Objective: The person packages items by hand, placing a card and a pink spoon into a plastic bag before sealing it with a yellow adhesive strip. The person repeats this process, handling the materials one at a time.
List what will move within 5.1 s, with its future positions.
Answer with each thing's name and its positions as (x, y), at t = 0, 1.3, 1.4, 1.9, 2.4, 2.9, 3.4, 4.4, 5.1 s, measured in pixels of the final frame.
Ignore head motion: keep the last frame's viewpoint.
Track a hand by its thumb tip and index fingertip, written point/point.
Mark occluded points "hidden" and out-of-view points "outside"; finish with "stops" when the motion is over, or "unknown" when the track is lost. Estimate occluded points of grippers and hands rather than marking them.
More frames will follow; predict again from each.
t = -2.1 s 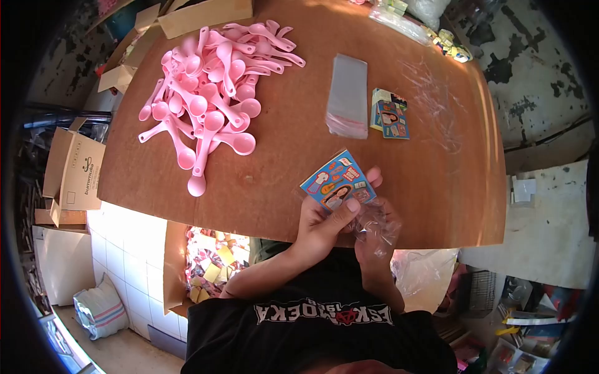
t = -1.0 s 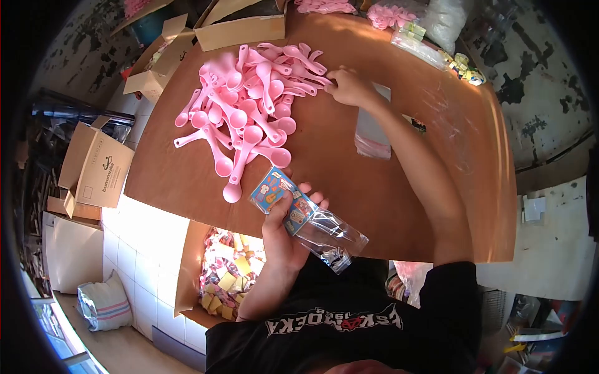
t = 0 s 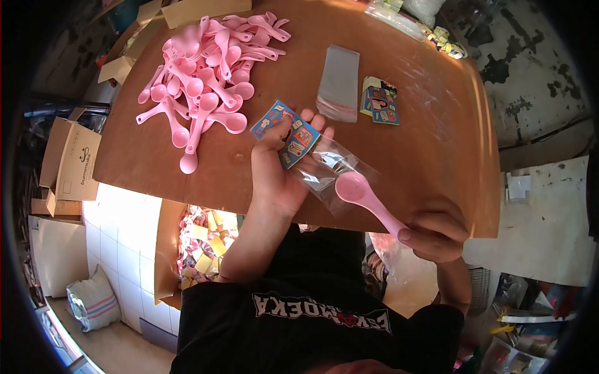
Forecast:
blue picture card with yellow back: (285, 135) (335, 229) (335, 232) (335, 230) (335, 228) (350, 204) (372, 192) (329, 187) (328, 186)
clear plastic bag: (315, 161) (358, 197) (360, 200) (366, 201) (351, 197) (367, 181) (378, 176) (331, 169) (329, 177)
pink plastic spoon: (371, 203) (351, 211) (351, 214) (359, 226) (345, 216) (366, 196) (390, 185) (343, 162) (342, 163)
left hand: (287, 119)/(295, 108) (368, 184)/(372, 152) (360, 175)/(369, 159) (350, 195)/(364, 170) (323, 185)/(321, 142) (351, 173)/(351, 159) (365, 192)/(351, 125) (309, 148)/(313, 139) (307, 153)/(310, 146)
right hand: (395, 233)/(401, 232) (398, 188)/(395, 177) (396, 178)/(393, 167) (387, 174)/(390, 170) (543, 126)/(536, 122) (433, 132)/(433, 112) (404, 160)/(403, 151) (358, 155)/(349, 146) (359, 160)/(353, 150)

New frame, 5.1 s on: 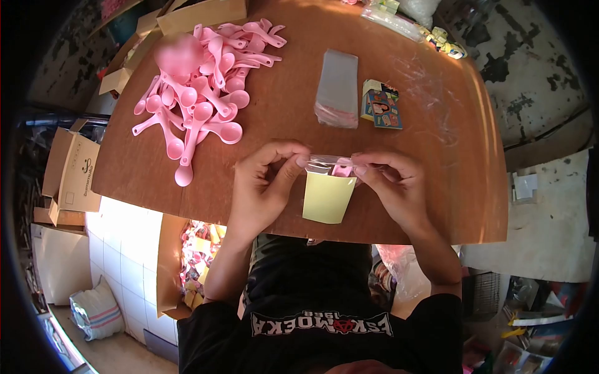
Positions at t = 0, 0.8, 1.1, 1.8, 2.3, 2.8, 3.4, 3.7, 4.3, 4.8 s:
blue picture card with yellow back: (328, 197) (325, 195) (314, 234) hidden hidden hidden hidden hidden hidden hidden
clear plastic bag: (328, 187) (326, 188) (314, 226) hidden hidden hidden hidden hidden hidden hidden
pink plastic spoon: (342, 171) (341, 169) (330, 208) hidden hidden hidden hidden hidden hidden hidden
clear plastic bag: hidden hidden hidden (339, 85) (339, 85) (341, 87) (342, 94) (323, 185) (314, 174) (315, 170)
left hand: (304, 162)/(307, 154) (304, 172)/(308, 154) (304, 236)/(305, 191) (281, 281)/(288, 265) (304, 142)/(313, 121) (336, 137)/(347, 111) (355, 158)/(356, 136) (333, 185)/(343, 168) (322, 174)/(325, 152) (322, 168)/(324, 148)
right hand: (361, 167)/(354, 157) (352, 185)/(351, 168) (347, 211)/(342, 186) (345, 105)/(348, 103) (349, 98)/(346, 99) (353, 93)/(346, 94) (378, 132)/(377, 121) (363, 212)/(362, 203) (397, 129)/(395, 120) (407, 123)/(407, 113)

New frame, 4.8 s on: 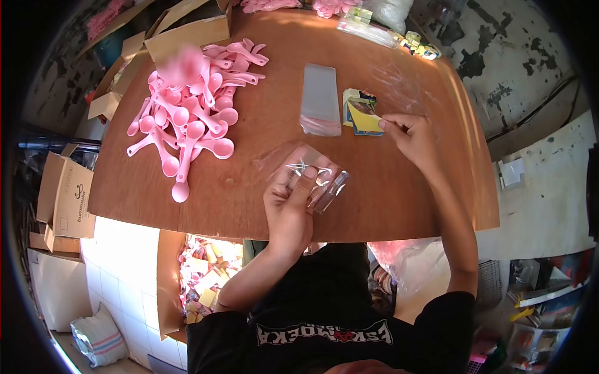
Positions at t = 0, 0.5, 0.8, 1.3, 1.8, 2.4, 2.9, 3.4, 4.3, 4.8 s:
clear plastic bag: (304, 174) (303, 171) (299, 171) (324, 178) (338, 191) (318, 196) (327, 217) (236, 214) (188, 225) (182, 208)
blue picture card with yellow back: (366, 118) (380, 175) (352, 186) (332, 185) (323, 176) (315, 193) (301, 196) (206, 196) (162, 213) (154, 206)
pink plastic spoon: hidden hidden hidden hidden hidden hidden hidden hidden (230, 62) (272, 106)
left hand: (311, 172)/(311, 154) (304, 163)/(308, 145) (305, 164)/(304, 144) (336, 182)/(345, 173) (351, 205)/(356, 186) (314, 188)/(320, 162) (316, 204)/(328, 180) (213, 202)/(221, 176) (169, 219)/(173, 189) (152, 205)/(159, 177)
right hand: (385, 125)/(385, 116) (405, 195)/(407, 185) (371, 214)/(375, 203) (361, 210)/(376, 184) (348, 211)/(363, 190) (350, 218)/(352, 196) (330, 218)/(329, 212) (300, 236)/(301, 227) (242, 89)/(244, 82) (310, 91)/(310, 89)

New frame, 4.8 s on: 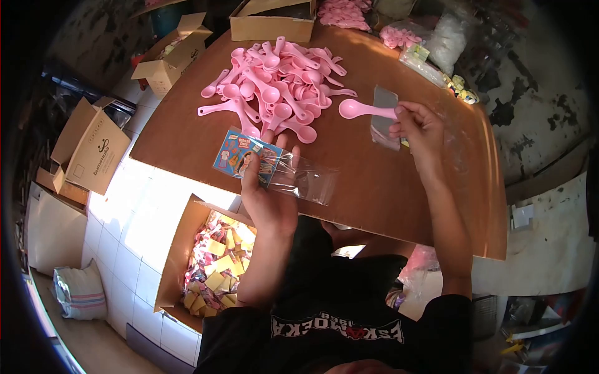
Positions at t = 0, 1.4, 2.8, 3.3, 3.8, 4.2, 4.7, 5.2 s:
clear plastic bag: (277, 168) (295, 172) (352, 172) (420, 153) (401, 177) (409, 191) (397, 159) (397, 159)
blue picture card with yellow back: (249, 158) (270, 168) (330, 160) (357, 179) (385, 201) (386, 195) (386, 186) (391, 180)
pink plastic spoon: (367, 110) (342, 184) (350, 170) (420, 160) (401, 191) (400, 184) (398, 175) (403, 167)
left hand: (251, 155)/(258, 135) (294, 167)/(287, 147) (363, 167)/(365, 156) (397, 167)/(387, 130) (388, 165)/(395, 153) (394, 177)/(405, 164) (379, 153)/(372, 130) (383, 150)/(385, 147)
right hand: (401, 108)/(398, 106) (382, 184)/(377, 181) (380, 188)/(397, 169) (421, 142)/(422, 146) (418, 160)/(422, 149) (425, 163)/(428, 160) (463, 150)/(462, 146) (481, 148)/(472, 131)

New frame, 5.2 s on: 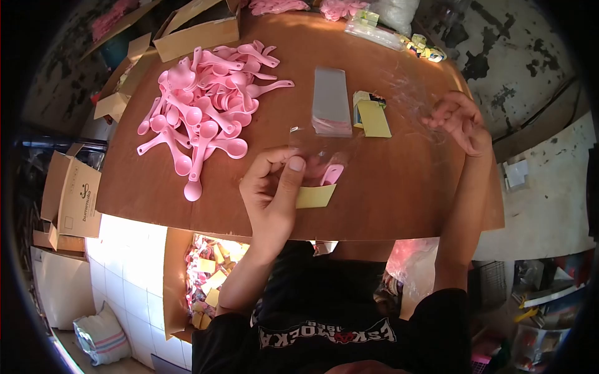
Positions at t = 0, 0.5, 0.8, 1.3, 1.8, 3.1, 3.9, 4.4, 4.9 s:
clear plastic bag: (320, 166) (323, 161) (319, 168) (327, 165) (325, 186) hidden hidden hidden hidden
blue picture card with yellow back: (315, 196) (320, 195) (317, 199) (328, 194) (318, 198) hidden hidden hidden hidden
pink plastic spoon: (330, 176) (336, 170) (334, 175) (344, 169) (335, 170) hidden hidden hidden hidden
clear plastic bag: hidden hidden hidden (332, 100) (332, 100) (332, 100) (335, 96) (352, 117) (306, 161)
left hand: (297, 162)/(302, 154) (302, 155)/(306, 145) (295, 161)/(300, 151) (305, 159)/(312, 146) (300, 167)/(305, 158) (234, 282)/(223, 263) (327, 143)/(331, 122) (359, 153)/(359, 138) (317, 160)/(317, 142)
right hand: (449, 119)/(433, 98) (443, 128)/(428, 120) (449, 123)/(447, 109) (354, 165)/(346, 154) (353, 167)/(344, 159) (342, 112)/(342, 107) (347, 105)/(346, 108) (372, 150)/(372, 144) (387, 131)/(387, 121)

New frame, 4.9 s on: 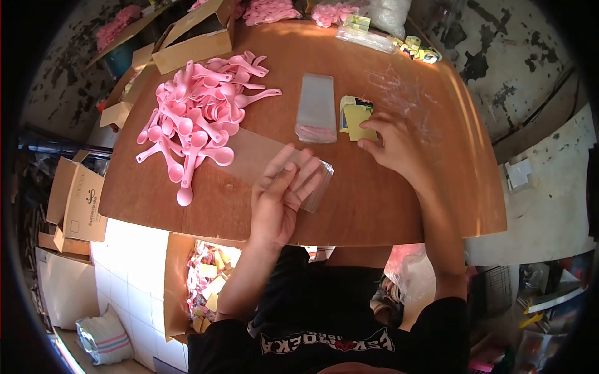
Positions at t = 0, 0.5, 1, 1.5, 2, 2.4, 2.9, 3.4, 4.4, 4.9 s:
clear plastic bag: (279, 166) (268, 172) (261, 180) (252, 182) (269, 176) (278, 185) (279, 188) (281, 191) (231, 210) (226, 216)
blue picture card with yellow back: (360, 122) (354, 119) (363, 148) (319, 186) (313, 199) (303, 192) (289, 191) (299, 197) (222, 196) (215, 203)
left hand: (291, 166)/(295, 148) (280, 169)/(274, 145) (274, 177)/(263, 156) (274, 176)/(261, 157) (276, 176)/(263, 156) (287, 179)/(276, 159) (315, 200)/(310, 177) (286, 192)/(296, 170) (225, 200)/(234, 170) (213, 199)/(224, 176)
right hand: (370, 135)/(370, 123) (365, 132)/(364, 128) (388, 151)/(383, 146) (347, 200)/(342, 194) (333, 210)/(329, 204) (330, 201)/(328, 195) (317, 209)/(318, 199) (323, 217)/(326, 198) (321, 228)/(315, 218) (270, 98)/(269, 89)

